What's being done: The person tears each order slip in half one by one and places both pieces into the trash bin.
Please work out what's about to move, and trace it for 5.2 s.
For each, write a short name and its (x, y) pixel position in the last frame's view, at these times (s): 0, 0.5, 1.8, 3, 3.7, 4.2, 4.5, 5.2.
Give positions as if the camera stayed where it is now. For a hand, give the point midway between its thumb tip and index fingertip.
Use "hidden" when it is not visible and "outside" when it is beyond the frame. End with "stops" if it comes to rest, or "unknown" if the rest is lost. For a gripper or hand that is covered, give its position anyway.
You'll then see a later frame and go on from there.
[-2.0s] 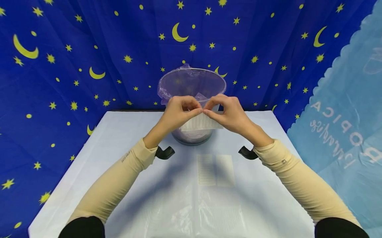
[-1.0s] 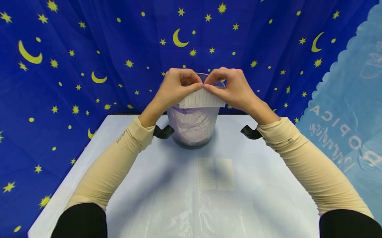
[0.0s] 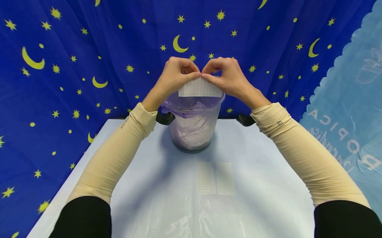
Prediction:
white lined order slip: (200, 89) (198, 83) (202, 83) (205, 76) (213, 77) (223, 77) (221, 78) hidden
left hand: (198, 74) (195, 69) (199, 70) (196, 79) (192, 79) (178, 69) (175, 68) (163, 71)
right hand: (200, 75) (197, 70) (202, 70) (199, 63) (208, 59) (220, 59) (217, 62) (230, 70)

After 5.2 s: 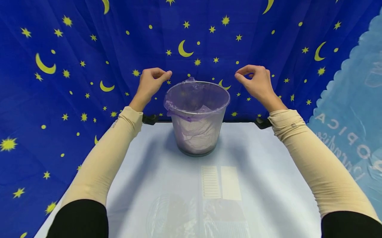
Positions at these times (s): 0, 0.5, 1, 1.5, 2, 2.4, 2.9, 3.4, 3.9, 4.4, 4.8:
left hand: (169, 75) (159, 81) (161, 92) (160, 103) (161, 114) (161, 120) (166, 132) (168, 141) (166, 146) (167, 148) (177, 155)
right hand: (235, 73) (248, 80) (246, 94) (245, 109) (243, 122) (241, 130) (238, 139) (239, 145) (240, 149) (232, 153) (226, 158)

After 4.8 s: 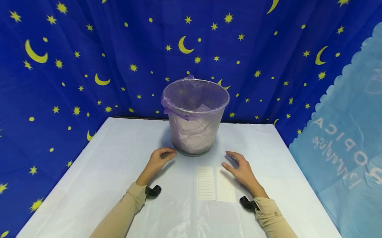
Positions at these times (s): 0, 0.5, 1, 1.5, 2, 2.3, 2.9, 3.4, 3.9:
white lined order slip: (206, 183) (206, 183) (206, 183) (206, 183) (206, 182) (204, 179) (203, 173) (201, 175) (201, 182)
left hand: (173, 154) (181, 159) (191, 167) (190, 167) (191, 169) (194, 172) (194, 171) (193, 169) (195, 174)
right hand: (223, 159) (213, 166) (208, 170) (208, 177) (206, 177) (205, 174) (206, 171) (204, 177) (202, 178)

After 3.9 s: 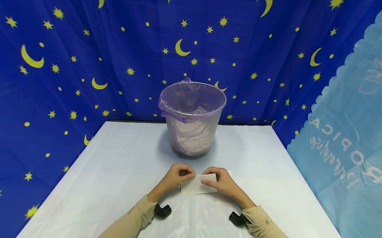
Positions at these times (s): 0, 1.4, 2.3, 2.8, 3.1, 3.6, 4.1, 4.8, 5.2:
white lined order slip: (199, 184) (199, 186) (199, 166) (202, 157) (202, 151) (202, 144) (203, 135) (203, 117) (201, 103)
left hand: (193, 176) (199, 176) (199, 157) (201, 148) (202, 142) (202, 134) (203, 124) (203, 105) (201, 89)
right hand: (200, 180) (200, 177) (200, 158) (203, 149) (203, 143) (204, 136) (205, 126) (205, 106) (203, 90)

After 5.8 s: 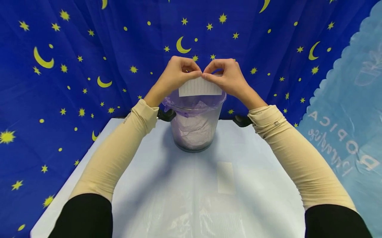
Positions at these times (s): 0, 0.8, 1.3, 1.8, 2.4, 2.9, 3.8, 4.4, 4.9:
white lined order slip: (200, 87) (199, 78) (199, 76) (200, 75) (202, 74) (202, 72) (218, 69) hidden hidden
left hand: (200, 73) (199, 65) (198, 64) (199, 62) (198, 70) (197, 75) (189, 68) (180, 68) (160, 68)
right hand: (202, 74) (200, 66) (199, 64) (201, 62) (199, 61) (196, 57) (210, 55) (211, 63) (228, 69)

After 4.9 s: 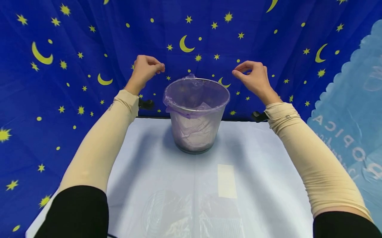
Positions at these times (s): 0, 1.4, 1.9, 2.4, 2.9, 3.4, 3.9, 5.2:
left hand: (163, 67) (157, 97) (159, 106) (160, 116) (162, 125) (163, 135) (163, 143) (191, 160)
right hand: (233, 69) (239, 103) (238, 112) (237, 124) (234, 136) (230, 144) (227, 149) (224, 152)

